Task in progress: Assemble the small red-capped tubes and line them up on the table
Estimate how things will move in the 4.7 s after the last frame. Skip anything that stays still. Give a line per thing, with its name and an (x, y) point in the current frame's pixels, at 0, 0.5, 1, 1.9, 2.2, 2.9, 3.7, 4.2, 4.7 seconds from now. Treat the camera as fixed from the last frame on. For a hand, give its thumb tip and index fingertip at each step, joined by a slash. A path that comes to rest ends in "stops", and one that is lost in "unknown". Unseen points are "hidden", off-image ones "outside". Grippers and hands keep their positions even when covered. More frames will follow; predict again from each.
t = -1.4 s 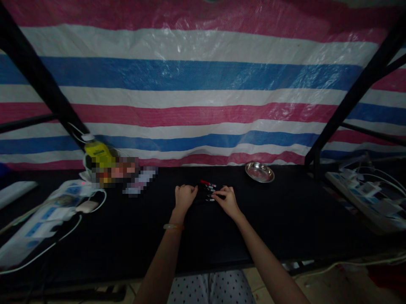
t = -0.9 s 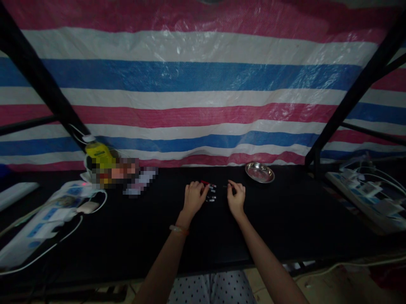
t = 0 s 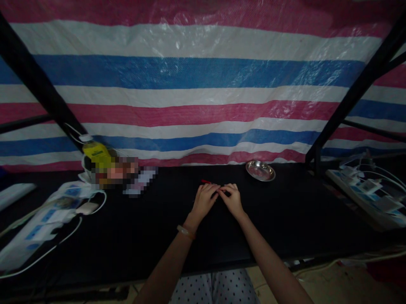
black tube with silver tip: (215, 192) (213, 189) (210, 189) (217, 185) (217, 187) (213, 184) (209, 184) (211, 182) (213, 182)
left hand: (218, 193)/(222, 187) (215, 189)/(217, 187) (211, 186)/(213, 181) (217, 191)/(220, 187) (217, 191)/(219, 188) (214, 188)/(212, 182) (195, 190)/(198, 183) (205, 189)/(207, 184) (209, 189)/(211, 184)
right hand: (218, 190)/(218, 191) (237, 190)/(232, 179) (238, 188)/(233, 185) (226, 184)/(227, 183) (224, 186)/(225, 185) (227, 187)/(229, 183) (221, 186)/(222, 182) (223, 184)/(225, 181) (219, 186)/(219, 181)

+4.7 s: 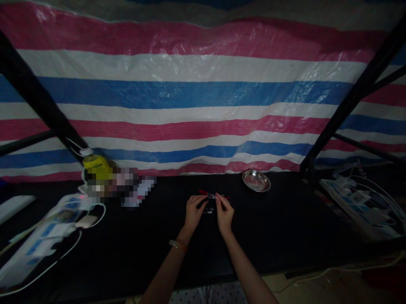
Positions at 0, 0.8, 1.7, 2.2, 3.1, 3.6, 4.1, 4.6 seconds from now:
left hand: (207, 201)/(208, 196) (201, 196)/(203, 205) (193, 198)/(194, 200) (192, 196)/(193, 198) (195, 197)/(197, 197) (206, 202)/(208, 196) (209, 204)/(214, 199) (209, 203)/(212, 199)
right hand: (216, 199)/(216, 193) (220, 198)/(220, 196) (215, 204)/(213, 200) (232, 199)/(234, 191) (223, 201)/(217, 198) (223, 199)/(222, 190) (214, 203)/(216, 193) (214, 202)/(212, 199)

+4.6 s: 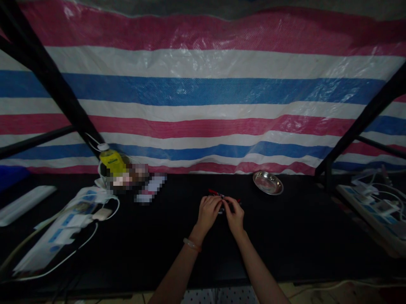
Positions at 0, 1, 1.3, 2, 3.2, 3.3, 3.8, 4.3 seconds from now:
left hand: (220, 202)/(223, 199) (223, 205)/(226, 204) (223, 206)/(227, 203) (223, 204)/(226, 201) (202, 198)/(204, 191) (203, 197)/(204, 191) stops
right hand: (225, 203)/(223, 198) (230, 200)/(230, 199) (231, 199)/(231, 199) (233, 198)/(233, 199) (229, 199)/(231, 197) (230, 199)/(232, 197) (226, 199)/(227, 197) (227, 198)/(228, 196)

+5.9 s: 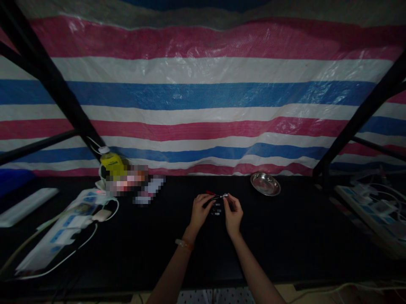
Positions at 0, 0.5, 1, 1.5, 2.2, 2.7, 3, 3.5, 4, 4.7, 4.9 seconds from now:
left hand: (214, 201)/(215, 197) (212, 200)/(213, 197) (206, 195)/(208, 196) (203, 197)/(203, 196) (201, 197)/(203, 195) (202, 197)/(204, 195) (220, 207)/(223, 204) (240, 221)/(247, 214) (235, 217)/(243, 219) (230, 209)/(237, 204) (230, 209)/(236, 208)
right hand: (225, 200)/(227, 195) (222, 190)/(223, 186) (223, 196)/(224, 197) (220, 201)/(222, 200) (233, 200)/(236, 194) (234, 203)/(231, 201) (236, 201)/(233, 200) (246, 198)/(246, 197) (242, 197)/(244, 198) (234, 199)/(235, 199) (233, 200)/(234, 200)

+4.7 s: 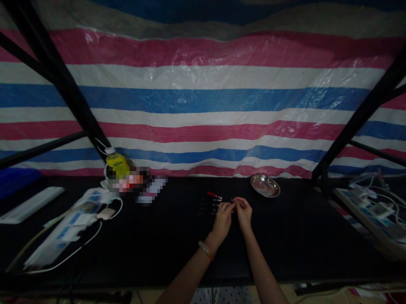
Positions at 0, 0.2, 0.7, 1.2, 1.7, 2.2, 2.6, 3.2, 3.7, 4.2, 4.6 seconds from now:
left hand: (231, 209)/(238, 204) (231, 209)/(236, 208) (231, 210)/(236, 211) (227, 208)/(232, 209) (211, 196)/(212, 192) (208, 196)/(209, 192) (205, 196)/(205, 188) (207, 197)/(208, 191) (200, 193)/(202, 191) stops
right hand: (234, 200)/(236, 200) (233, 200)/(234, 200) (233, 200)/(234, 201) (230, 203)/(231, 203) (230, 198)/(233, 200) (224, 192)/(226, 194) (221, 193)/(222, 193) (219, 195)/(219, 193) (221, 194)/(220, 191) (221, 194)/(220, 192) (221, 196)/(221, 195)

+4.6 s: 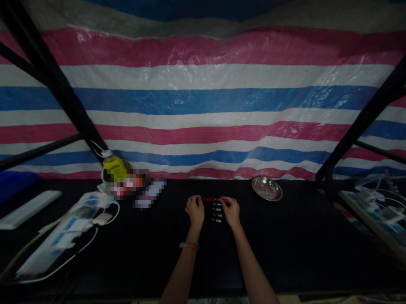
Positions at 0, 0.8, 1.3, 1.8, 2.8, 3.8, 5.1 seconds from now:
left hand: (199, 198)/(201, 197) (182, 197)/(184, 194) (170, 222)/(166, 217) (184, 237)/(182, 224) (189, 239)/(184, 224) (190, 236)/(184, 223) (209, 217)/(207, 208)
right hand: (221, 200)/(221, 198) (225, 198)/(222, 197) (225, 199)/(223, 198) (225, 200)/(223, 199) (228, 199)/(225, 198) (218, 222)/(219, 218) (225, 216)/(224, 215)

